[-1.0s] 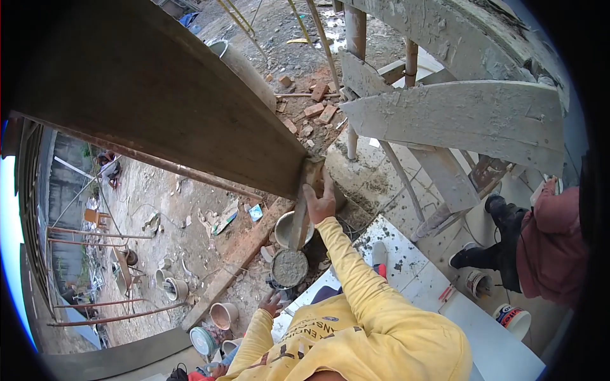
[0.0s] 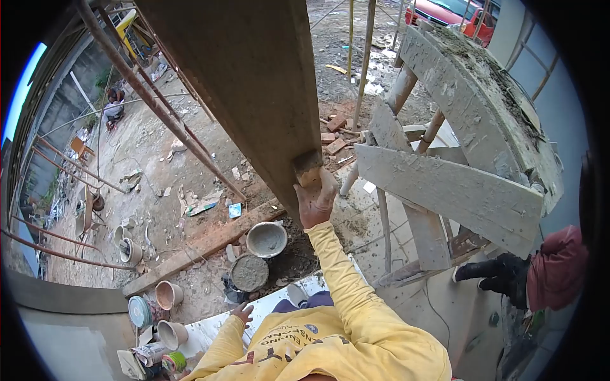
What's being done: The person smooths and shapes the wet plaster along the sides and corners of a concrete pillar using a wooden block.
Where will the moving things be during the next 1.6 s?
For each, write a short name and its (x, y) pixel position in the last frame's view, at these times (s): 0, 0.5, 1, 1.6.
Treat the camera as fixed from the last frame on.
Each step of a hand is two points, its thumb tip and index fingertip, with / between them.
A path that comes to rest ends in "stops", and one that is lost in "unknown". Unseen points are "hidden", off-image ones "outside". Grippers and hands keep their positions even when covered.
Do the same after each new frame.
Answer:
wooden plastering block: (309, 176) (306, 115) (266, 95) (255, 150)
left hand: (253, 306)/(247, 302) (250, 282)/(249, 277) (241, 296)/(245, 287) (243, 283)/(244, 279)
right hand: (296, 184)/(323, 166) (284, 137)/(322, 108) (250, 101)/(294, 61) (247, 148)/(271, 122)

